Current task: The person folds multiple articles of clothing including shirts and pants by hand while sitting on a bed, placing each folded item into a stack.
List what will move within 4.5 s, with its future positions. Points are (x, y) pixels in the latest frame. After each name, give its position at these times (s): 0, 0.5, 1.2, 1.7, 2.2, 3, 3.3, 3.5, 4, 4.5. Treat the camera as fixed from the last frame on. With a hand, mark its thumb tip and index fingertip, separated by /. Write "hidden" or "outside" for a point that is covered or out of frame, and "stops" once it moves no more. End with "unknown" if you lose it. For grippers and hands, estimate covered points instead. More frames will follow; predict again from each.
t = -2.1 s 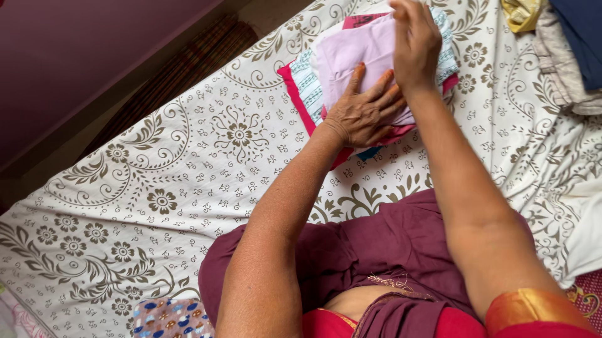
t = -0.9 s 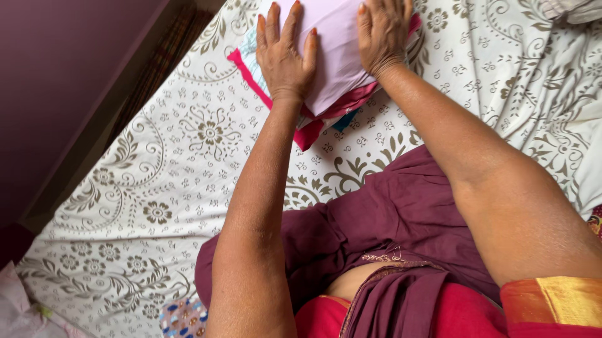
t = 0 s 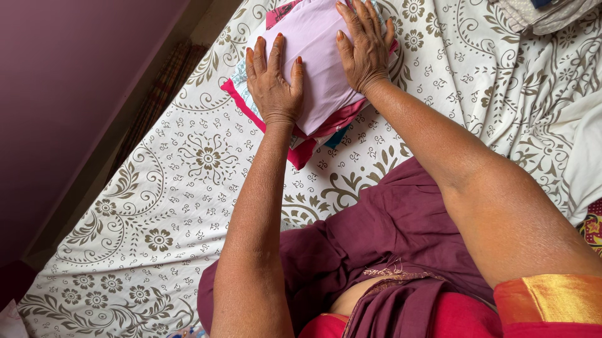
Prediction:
left hand: (299, 61)/(279, 37) (298, 62)/(279, 38) (299, 62)/(280, 37) (289, 62)/(269, 34) (335, 86)/(322, 40) (325, 84)/(315, 48) stops
right hand: (340, 34)/(341, 5) (339, 35)/(342, 6) (345, 33)/(352, 5) (366, 75)/(369, 62) (356, 111)/(353, 105) (348, 101)/(353, 113) (336, 111)/(335, 118) (329, 113)/(325, 118) (323, 119)/(318, 124) (317, 117)/(313, 126)

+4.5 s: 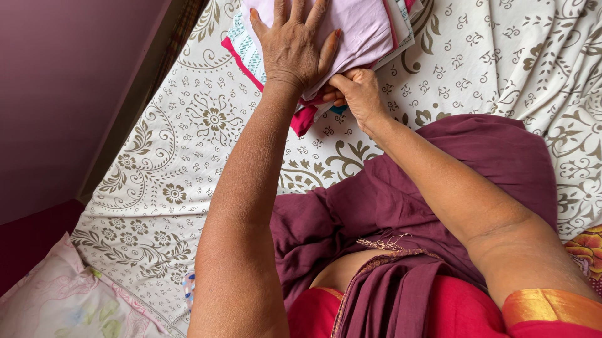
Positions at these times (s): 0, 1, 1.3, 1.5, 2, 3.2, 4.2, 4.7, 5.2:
left hand: (336, 34)/outside (333, 35)/outside (333, 36)/outside (335, 36)/outside (329, 29)/outside outside outside outside (345, 11)/outside
right hand: (331, 77)/(327, 87) (318, 97)/(320, 102) (322, 88)/(320, 94) (317, 103)/(322, 108) (379, 47)/(387, 46) (331, 85)/(334, 5) (348, 69)/(332, 5) (349, 65)/(334, 5) (330, 65)/(337, 4)

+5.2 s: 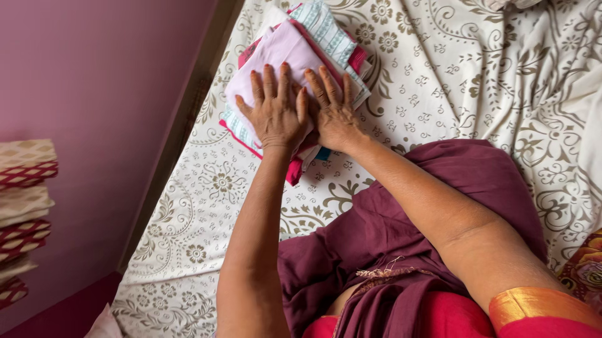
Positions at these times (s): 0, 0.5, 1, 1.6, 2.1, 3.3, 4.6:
left hand: (302, 91)/(283, 63) (303, 90)/(283, 61) (302, 89)/(283, 62) (300, 91)/(280, 64) (299, 92)/(280, 64) (298, 92)/(278, 63) (281, 92)/(269, 69)
right hand: (305, 128)/(299, 85) (304, 131)/(303, 85) (310, 129)/(303, 85) (300, 136)/(301, 85) (300, 138)/(298, 85) (314, 84)/(321, 51) (302, 100)/(293, 72)

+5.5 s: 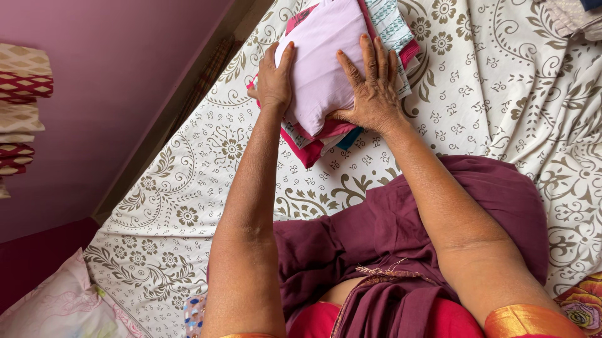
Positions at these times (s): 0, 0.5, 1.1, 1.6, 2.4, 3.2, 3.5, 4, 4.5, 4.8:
left hand: (290, 49)/(275, 45) (267, 88)/(257, 82) (338, 91)/(324, 58) (341, 91)/(328, 61) (341, 90)/(327, 56) (336, 88)/(325, 57) (327, 65)/(318, 39) (289, 44)/(283, 36) (273, 112)/(283, 106) (276, 118)/(290, 108)
right hand: (330, 123)/(339, 53) (330, 120)/(338, 54) (341, 105)/(340, 50) (328, 66)/(319, 45) (350, 1)/outside (363, 104)/(353, 66) (354, 109)/(345, 74) (360, 111)/(345, 75) (357, 106)/(351, 65) (407, 34)/(427, 20)

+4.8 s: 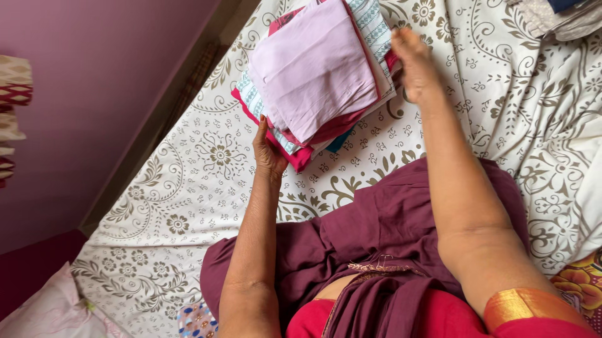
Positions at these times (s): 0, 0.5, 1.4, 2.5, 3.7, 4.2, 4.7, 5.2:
stack of folded clothes with lilac top: (315, 75) (314, 73) (294, 98) (220, 162) stops
navy blue garment: (564, 5) (564, 5) (564, 5) (564, 5) outside (439, 89) (401, 93) (391, 85)
light blue floral garment: hidden hidden hidden hidden outside (511, 31) stops
left hand: (262, 119)/(275, 110) (263, 117)/(274, 106) (252, 144)/(261, 123) (349, 171)/(344, 136) (376, 133)/(361, 98) (315, 117)/(330, 110) (343, 119)/(345, 122) (391, 135)/(351, 93)
right hand: (387, 38)/(404, 25) (372, 59)/(370, 56) (349, 95)/(350, 88) (414, 93)/(426, 55) outside (402, 121)/(412, 102) (431, 89)/(468, 63) (403, 87)/(423, 76)

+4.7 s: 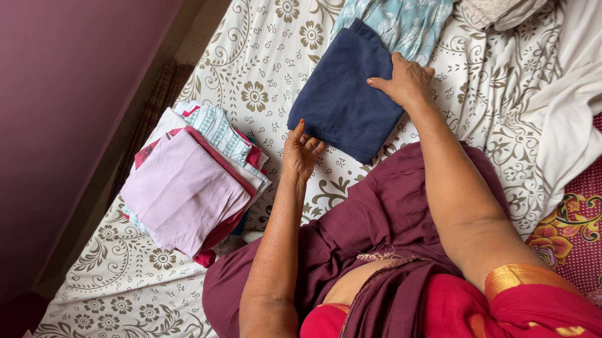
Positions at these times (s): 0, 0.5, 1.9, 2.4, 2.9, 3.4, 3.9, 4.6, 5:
navy blue garment: (346, 92) (337, 84) (325, 98) (310, 113) (306, 111) (322, 89) stops
left hand: (301, 122)/(303, 126) (346, 126)/(304, 96) (297, 114)/(271, 100) (300, 112)/(296, 103) (303, 115)/(302, 106) (250, 116)/(248, 105) (272, 130)/(253, 113) (254, 129)/(245, 107) (254, 127)/(244, 103)
right hand: (369, 85)/(393, 60) (347, 85)/(360, 74) (342, 72)/(337, 69) (314, 104)/(301, 93) (314, 112)/(307, 104) (393, 46)/(392, 27) (329, 116)/(325, 82) (344, 70)/(344, 47) (391, 31)/(381, 19)

